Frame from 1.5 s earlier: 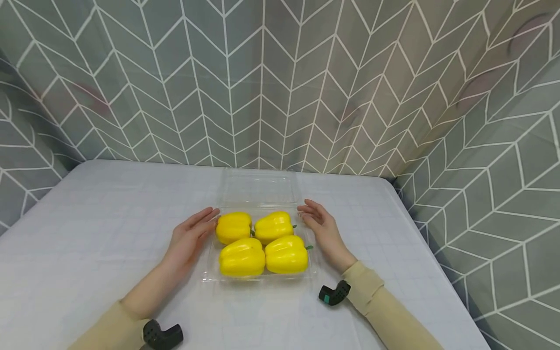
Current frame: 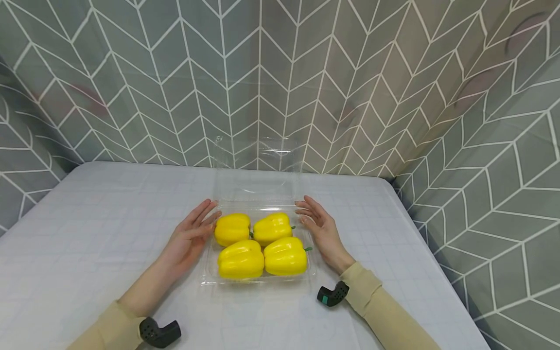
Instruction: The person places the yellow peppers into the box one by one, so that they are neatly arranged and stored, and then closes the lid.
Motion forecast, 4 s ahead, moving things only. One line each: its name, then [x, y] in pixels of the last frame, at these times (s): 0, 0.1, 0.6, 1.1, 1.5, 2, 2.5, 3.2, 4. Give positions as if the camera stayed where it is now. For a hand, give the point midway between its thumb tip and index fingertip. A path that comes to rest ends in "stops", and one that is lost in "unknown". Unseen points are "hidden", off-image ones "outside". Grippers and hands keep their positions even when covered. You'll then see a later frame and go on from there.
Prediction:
clear plastic box with hinged lid: [258, 214] [258, 214] [259, 216] [258, 234] [258, 241] stops
left hand: [207, 213] [207, 213] [208, 212] [206, 220] [202, 223] [205, 239] [201, 253] stops
right hand: [301, 208] [301, 208] [301, 209] [302, 213] [302, 217] [309, 237] [310, 254] stops

